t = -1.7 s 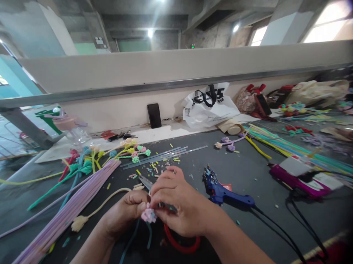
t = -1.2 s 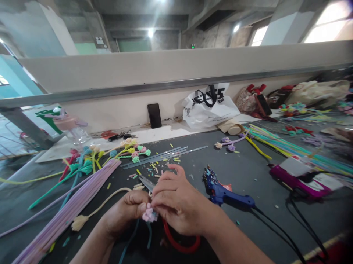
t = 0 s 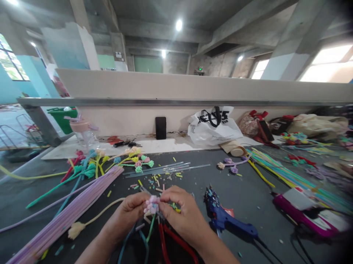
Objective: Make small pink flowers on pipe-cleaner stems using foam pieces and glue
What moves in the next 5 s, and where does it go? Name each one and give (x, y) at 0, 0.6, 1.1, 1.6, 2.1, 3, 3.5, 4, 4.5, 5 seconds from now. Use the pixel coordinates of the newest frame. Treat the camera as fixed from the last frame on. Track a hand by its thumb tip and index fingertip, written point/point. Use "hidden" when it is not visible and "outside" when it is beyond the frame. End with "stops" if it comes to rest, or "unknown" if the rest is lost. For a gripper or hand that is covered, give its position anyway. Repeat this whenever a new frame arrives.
pink flower on blue pipe-cleaner stem: (152, 206) (155, 208) (153, 197) (158, 196) (156, 194) (151, 204) (141, 206) (146, 198) (153, 190) (141, 189)
left hand: (151, 205)/(154, 208) (154, 207)/(155, 215) (152, 198)/(154, 204) (157, 198)/(155, 210) (152, 194)/(153, 207) (147, 205)/(148, 213) (140, 205)/(142, 215) (141, 195)/(145, 202) (151, 194)/(152, 200) (142, 194)/(145, 199)
right hand: (161, 203)/(158, 207) (164, 207)/(162, 211) (169, 195)/(163, 194) (161, 198)/(156, 196) (162, 196)/(158, 198) (173, 191)/(170, 185) unknown

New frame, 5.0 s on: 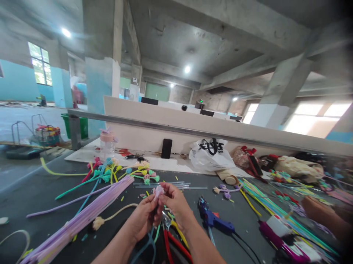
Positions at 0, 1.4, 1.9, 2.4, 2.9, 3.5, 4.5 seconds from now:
pink flower on blue pipe-cleaner stem: (158, 193) (194, 183) (197, 183) (192, 184) (193, 182) (167, 203) (170, 208)
right hand: (157, 195)/(158, 186) (193, 185)/(186, 185) (196, 186)/(187, 187) (190, 189)/(180, 190) (190, 186)/(181, 190) (172, 209)/(161, 222) (174, 206)/(169, 198)

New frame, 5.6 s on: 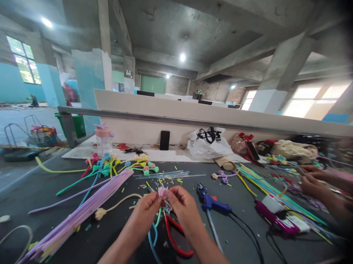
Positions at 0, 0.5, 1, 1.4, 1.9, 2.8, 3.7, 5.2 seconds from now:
pink flower on blue pipe-cleaner stem: (163, 193) (159, 196) (163, 198) (162, 198) (162, 199) (147, 188) (164, 204) (141, 182)
left hand: (164, 196)/(165, 207) (160, 198)/(162, 208) (164, 200)/(165, 213) (162, 200)/(163, 212) (162, 201)/(163, 213) (149, 193)/(152, 199) (161, 208)/(163, 220) (144, 185)/(146, 192)
right hand: (167, 191)/(168, 198) (164, 198)/(165, 204) (168, 198)/(168, 203) (170, 200)/(168, 199) (169, 203)/(166, 202) (170, 217)/(162, 217) (169, 208)/(165, 195) (153, 215)/(148, 216)

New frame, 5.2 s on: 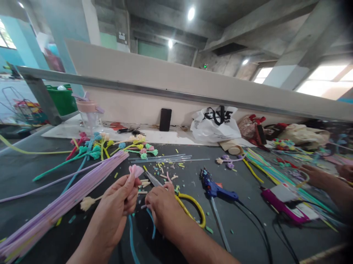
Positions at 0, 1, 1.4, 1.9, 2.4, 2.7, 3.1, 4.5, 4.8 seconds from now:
pink flower on blue pipe-cleaner stem: (135, 172) (151, 181) (155, 182) (156, 183) (156, 183) (157, 183) (150, 180) (151, 181) (156, 184)
blue hot glue gun: (215, 190) (219, 197) (186, 223) (184, 222) (185, 223) (188, 222) (201, 198) (212, 183) (212, 183)
left hand: (138, 177)/(141, 185) (154, 185)/(156, 193) (155, 188)/(157, 199) (156, 189)/(158, 200) (156, 189)/(157, 203) (156, 189)/(156, 203) (151, 186)/(155, 194) (151, 185)/(147, 200) (154, 190)/(152, 202)
right hand: (152, 206)/(146, 207) (211, 202)/(209, 188) (179, 225)/(178, 212) (178, 224)/(178, 218) (178, 227)/(178, 219) (179, 223)/(180, 216) (195, 202)/(196, 194) (159, 188)/(156, 191) (172, 181)/(169, 184)

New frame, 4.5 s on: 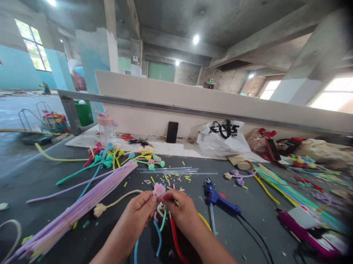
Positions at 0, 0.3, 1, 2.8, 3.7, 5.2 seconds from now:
pink flower on blue pipe-cleaner stem: (159, 191) (163, 195) (167, 201) (168, 206) (159, 195) (165, 200)
left hand: (158, 195)/(155, 210) (161, 200)/(159, 213) (166, 206)/(166, 219) unknown
right hand: (166, 199)/(163, 203) (178, 193)/(175, 196) (171, 198)/(171, 204) (175, 204)/(173, 205) (179, 194)/(175, 194) (178, 229)/(160, 217)

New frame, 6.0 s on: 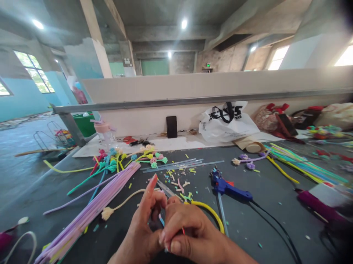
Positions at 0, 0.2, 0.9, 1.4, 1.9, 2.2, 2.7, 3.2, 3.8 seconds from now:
pink flower on blue pipe-cleaner stem: (158, 194) (157, 194) (154, 198) (161, 198) (164, 184) (167, 189) (159, 192) (157, 197) (158, 194)
left hand: (174, 226)/(155, 178) (174, 223)/(165, 183) (181, 260)/(183, 254) (154, 204)/(153, 210) (164, 196)/(164, 209) (171, 201)/(168, 212) (151, 194)/(150, 192) (154, 198)/(156, 195) (149, 196)/(148, 187)
right hand: (170, 246)/(164, 252) (181, 206)/(180, 221) (169, 219)/(157, 220) (187, 181)/(182, 190) (165, 197)/(165, 201) (168, 200)/(168, 205) (163, 200)/(168, 209) (162, 206)/(167, 215) (165, 202)/(167, 209)

